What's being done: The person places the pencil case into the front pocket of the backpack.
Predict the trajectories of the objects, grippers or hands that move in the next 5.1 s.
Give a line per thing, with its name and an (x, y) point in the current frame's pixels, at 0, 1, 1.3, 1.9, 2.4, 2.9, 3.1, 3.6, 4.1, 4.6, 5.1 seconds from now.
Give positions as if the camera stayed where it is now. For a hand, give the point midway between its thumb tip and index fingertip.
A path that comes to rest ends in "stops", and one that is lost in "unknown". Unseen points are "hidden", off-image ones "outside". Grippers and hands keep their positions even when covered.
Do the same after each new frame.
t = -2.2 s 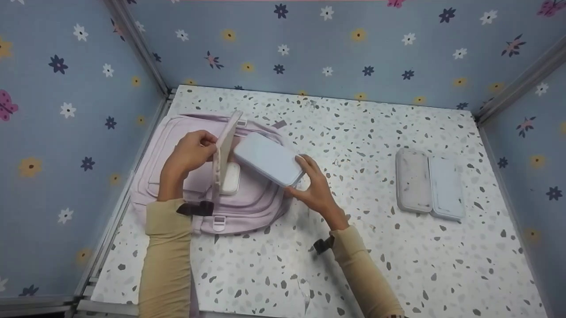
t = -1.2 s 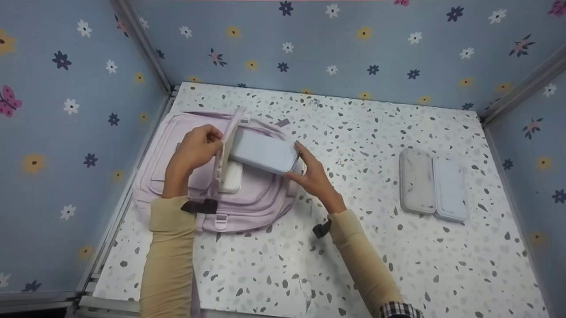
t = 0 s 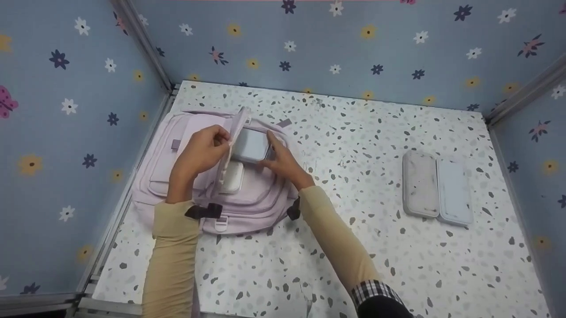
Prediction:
left hand: (221, 138) (224, 137) (228, 137) (216, 137) (200, 138) (195, 140) stops
right hand: (258, 143) (266, 150) (259, 147) (262, 150) (289, 155) (321, 161) (329, 159) (360, 164) (382, 174) (405, 185) (420, 196)

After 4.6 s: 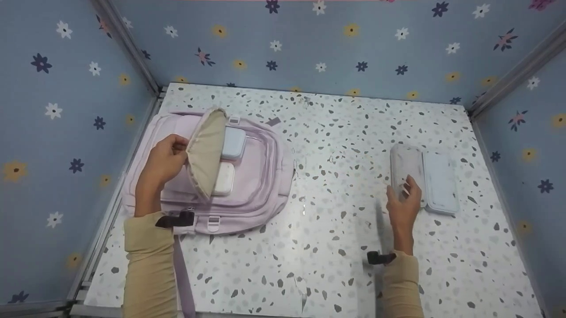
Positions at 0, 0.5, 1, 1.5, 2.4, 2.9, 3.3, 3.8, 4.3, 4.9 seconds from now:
stained beige pencil case: (408, 174) (408, 175) (406, 174) (406, 173) (410, 172) (405, 168) (401, 164) (391, 158) (369, 156) (333, 159)
right hand: (392, 178) (407, 188) (408, 190) (401, 187) (406, 188) unknown

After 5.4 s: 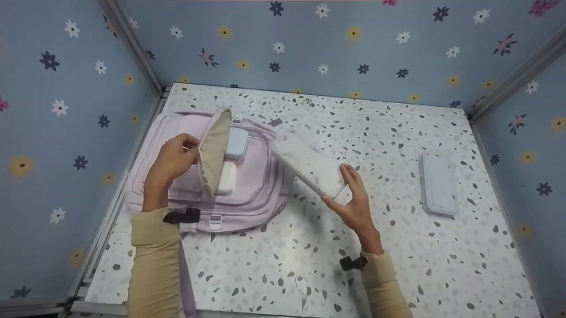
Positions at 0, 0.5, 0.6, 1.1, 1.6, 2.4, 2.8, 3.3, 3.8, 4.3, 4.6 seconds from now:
stained beige pencil case: (309, 164) (278, 175) (273, 178) (255, 185) (255, 183) (249, 178) (242, 175) (236, 173) stops
left hand: (192, 143) (195, 142) (196, 142) (199, 141) (202, 143) (207, 142) stops
right hand: (326, 178) (298, 184) (292, 185) (273, 190) (276, 185) (268, 177) (256, 172) (239, 169) (237, 170) (244, 176) (247, 175)

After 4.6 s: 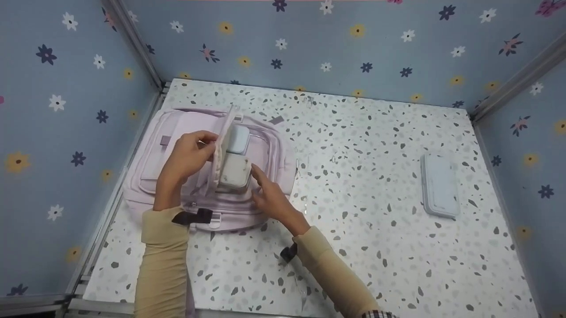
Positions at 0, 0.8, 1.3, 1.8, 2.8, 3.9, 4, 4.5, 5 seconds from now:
right hand: (247, 174) (241, 171) (262, 166) (290, 166) (352, 168) (415, 175) (420, 176) (437, 186) (438, 193)

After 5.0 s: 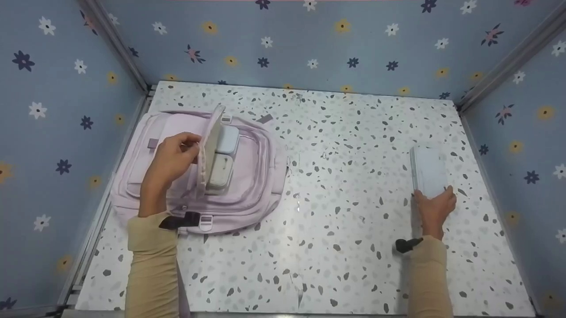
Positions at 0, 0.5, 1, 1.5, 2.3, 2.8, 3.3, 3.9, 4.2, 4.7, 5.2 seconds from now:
light blue pencil case: (429, 174) (429, 172) (429, 168) (425, 159) (390, 139) (344, 143) (306, 152) (260, 161) (251, 156) (247, 153) (241, 152)
left hand: (194, 139) (195, 139) (195, 139) (196, 138) (195, 138) (196, 139) (198, 139) (200, 140) (204, 139) (214, 141) (218, 140)
right hand: (428, 184) (429, 187) (429, 182) (424, 173) (397, 157) (358, 156) (325, 159) (282, 163) (271, 158) (255, 152) (240, 150)

